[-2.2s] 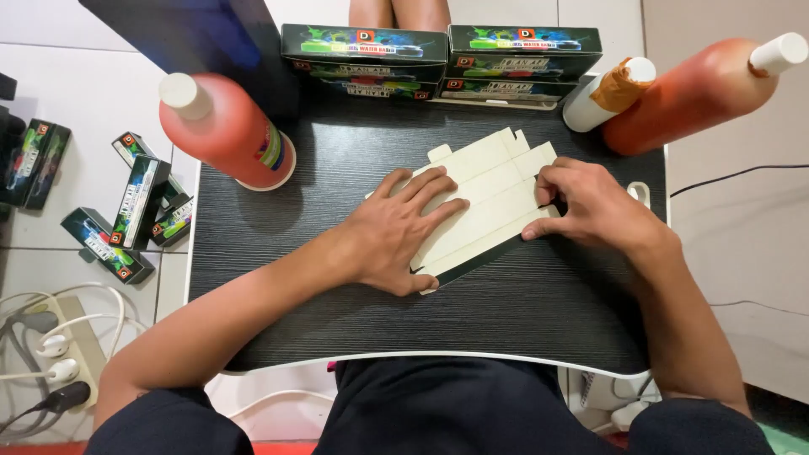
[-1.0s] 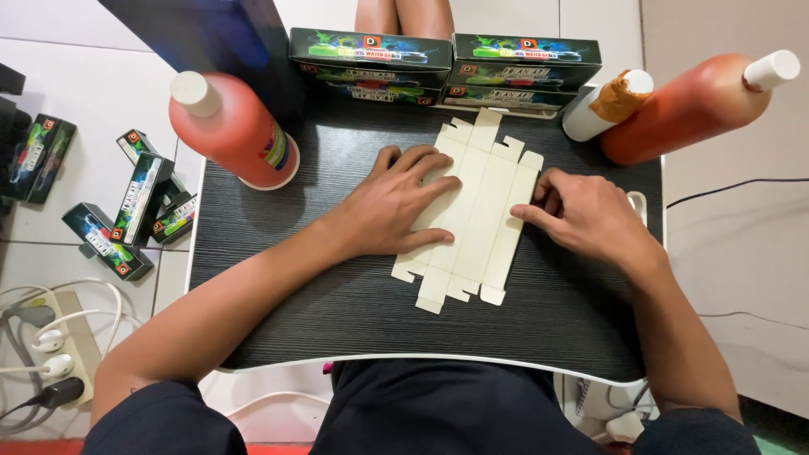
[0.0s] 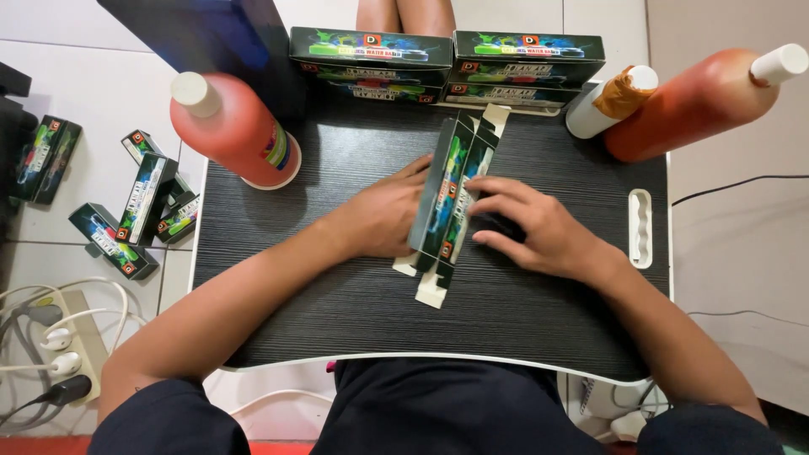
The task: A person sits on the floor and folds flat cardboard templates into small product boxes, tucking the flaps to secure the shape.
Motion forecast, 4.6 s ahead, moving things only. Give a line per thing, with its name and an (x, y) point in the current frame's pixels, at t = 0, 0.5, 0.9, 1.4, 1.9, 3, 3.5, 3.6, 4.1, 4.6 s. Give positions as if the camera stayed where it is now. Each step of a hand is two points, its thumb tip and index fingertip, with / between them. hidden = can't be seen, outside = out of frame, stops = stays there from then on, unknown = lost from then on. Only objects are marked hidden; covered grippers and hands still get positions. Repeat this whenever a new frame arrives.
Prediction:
printed cardboard box template: (453, 205) (447, 211) (454, 218) (454, 221) (453, 221) (458, 221) (474, 237) (476, 235) (483, 239) (483, 247)
left hand: (437, 235)/(462, 206) (440, 204)/(439, 183) (454, 257)/(465, 192) (429, 275)/(452, 212) (421, 290)/(448, 215) (462, 228)/(477, 162) (458, 267)/(488, 244) (459, 272)/(487, 240) (459, 241)/(463, 170) (451, 237)/(470, 189)
right hand: (477, 237)/(474, 211) (462, 244)/(460, 223) (451, 260)/(454, 253) (494, 215)/(503, 221) (513, 183)/(519, 188) (507, 202)/(516, 195) (520, 234)/(530, 229) (519, 255)/(534, 240) (500, 298)/(494, 176) (503, 289)/(494, 171)

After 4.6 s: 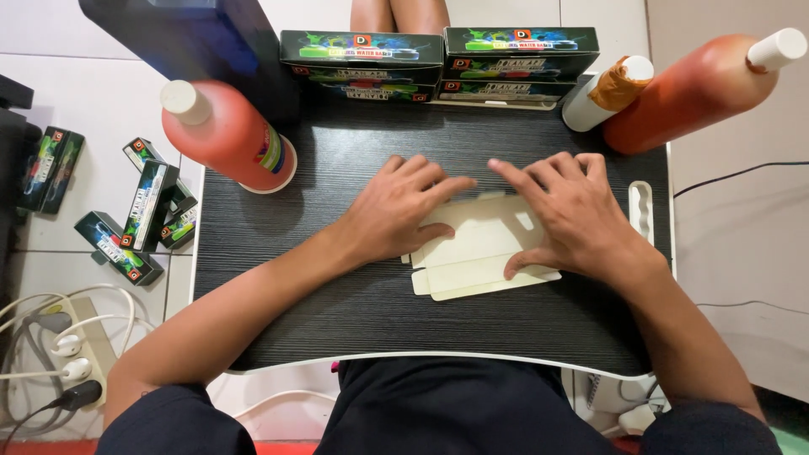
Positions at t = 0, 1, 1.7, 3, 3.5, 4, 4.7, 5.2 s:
left hand: (450, 231)/(468, 182) (440, 229)/(438, 224) (407, 225)/(420, 218) (422, 232)/(464, 170) (450, 294)/(458, 229) (444, 235)/(430, 236) (413, 226)/(409, 229) (463, 209)/(432, 211)
right hand: (504, 282)/(492, 163) (485, 218)/(480, 218) (553, 212)/(542, 205) (515, 235)/(510, 177) (505, 289)/(509, 233) (484, 236)/(491, 238) (541, 221)/(547, 217) (477, 214)/(529, 221)

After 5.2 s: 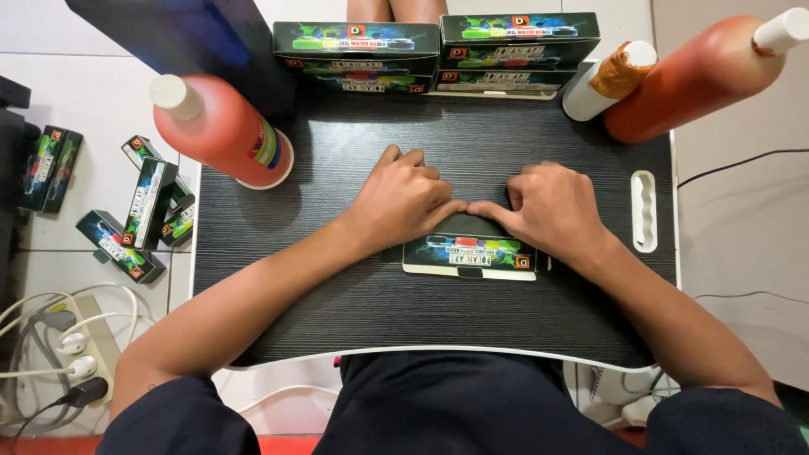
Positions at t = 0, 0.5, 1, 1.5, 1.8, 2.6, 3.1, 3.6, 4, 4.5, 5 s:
printed cardboard box template: (470, 244) (471, 243) (470, 244) (471, 244) (473, 245) (469, 242) (472, 243) (469, 246) (472, 244) (477, 240) (473, 226)
left hand: (461, 204)/(429, 207) (445, 214)/(405, 204) (427, 219)/(389, 203) (399, 220)/(366, 201) (391, 218)/(360, 202) (360, 214)/(381, 206) (348, 212)/(382, 207) (369, 278)/(427, 201) (404, 278)/(444, 198) (417, 256)/(453, 197) (430, 238)/(456, 169)
right hand: (475, 209)/(528, 216) (485, 213)/(525, 209) (515, 219)/(538, 201) (544, 220)/(556, 203) (564, 221)/(565, 205) (570, 220)/(571, 205) (586, 221)/(573, 206) (535, 281)/(516, 216) (532, 277)/(507, 212) (533, 262)/(509, 207) (527, 211)/(538, 206)

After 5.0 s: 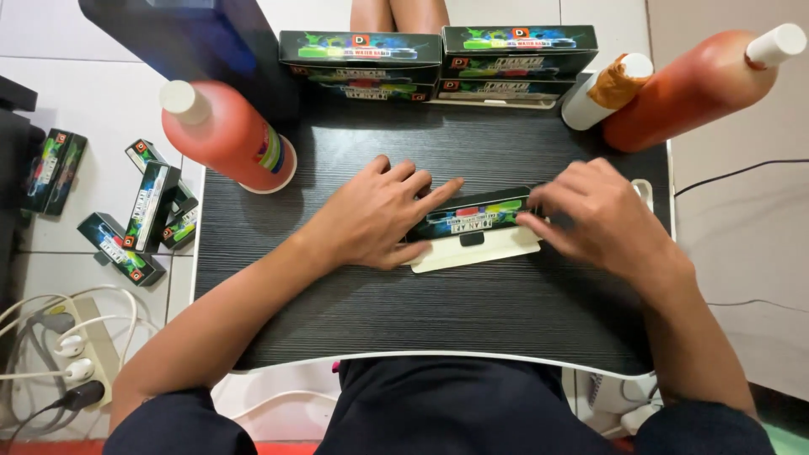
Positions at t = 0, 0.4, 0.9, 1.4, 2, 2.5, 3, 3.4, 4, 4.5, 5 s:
printed cardboard box template: (473, 229) (476, 220) (469, 203) (467, 204) (469, 194) (470, 192) (470, 191) (472, 191) (472, 192) (475, 189) (473, 185)
left hand: (430, 241)/(456, 172) (420, 220)/(461, 171) (399, 167)/(441, 136) (437, 216)/(443, 207) (444, 223)/(452, 202) (452, 218)/(453, 213) (423, 219)/(417, 223) (406, 215)/(401, 217) (415, 250)/(425, 195) (418, 220)/(437, 197) (435, 197)/(424, 197)
right hand: (526, 215)/(537, 210) (507, 241)/(516, 238) (477, 267)/(482, 236) (490, 255)/(495, 253) (493, 212)/(491, 209) (483, 213)/(480, 214) (502, 230)/(511, 236) (532, 229)/(535, 227) (512, 260)/(520, 216) (534, 236)/(527, 218) (512, 218)/(525, 215)

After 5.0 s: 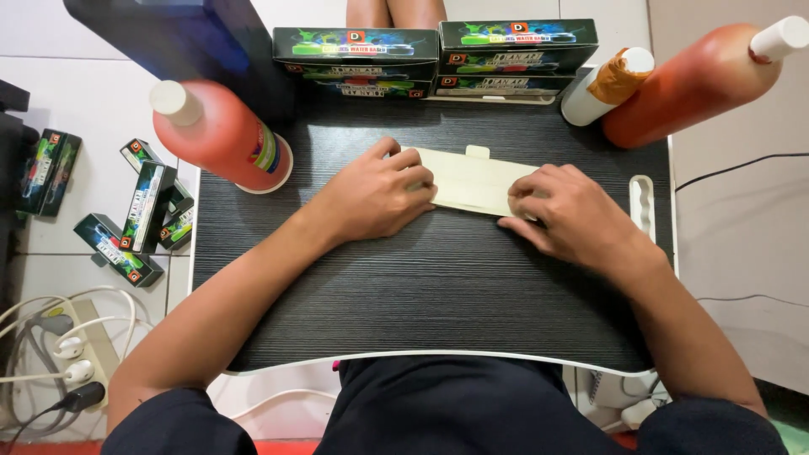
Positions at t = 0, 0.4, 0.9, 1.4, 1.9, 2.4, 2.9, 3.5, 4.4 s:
printed cardboard box template: (473, 185) (473, 185) (471, 182) (474, 183) (472, 182) (473, 183) (472, 183) (471, 214) (468, 229)
left hand: (434, 197)/(423, 196) (444, 193)/(441, 193) (429, 196)/(433, 184) (415, 192)/(442, 191) (415, 211)/(434, 204) (440, 219)/(427, 204) (422, 218)/(420, 200) (425, 206)/(414, 205) (428, 216)/(460, 166)
right hand: (512, 218)/(525, 214) (496, 208)/(508, 203) (486, 203)/(522, 191) (519, 208)/(519, 192) (516, 215)/(490, 219) (506, 222)/(475, 214) (513, 216)/(499, 203) (510, 284)/(524, 267) (503, 224)/(498, 192)

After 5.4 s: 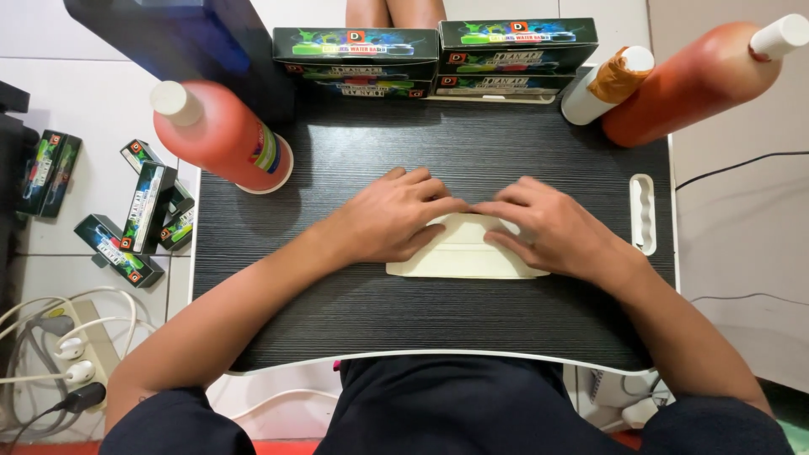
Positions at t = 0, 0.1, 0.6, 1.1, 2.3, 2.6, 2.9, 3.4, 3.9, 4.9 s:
printed cardboard box template: (468, 243) (468, 243) (467, 244) (468, 244) (477, 216) (473, 219) (473, 220) (478, 207) (472, 215) (472, 205)
left hand: (437, 226)/(458, 207) (439, 224)/(460, 211) (439, 223)/(449, 221) (446, 240)/(445, 220) (417, 193)/(419, 163) (422, 199)/(431, 196) (418, 282)/(428, 197) (429, 239)/(441, 191) (428, 240)/(422, 218) (437, 230)/(437, 217)
right hand: (489, 234)/(482, 214) (486, 235)/(481, 217) (484, 233)/(491, 229) (488, 236)/(489, 215) (512, 189)/(532, 168) (498, 241)/(510, 208) (495, 282)/(499, 212) (524, 241)/(512, 211) (512, 267)/(502, 240) (479, 233)/(477, 223)

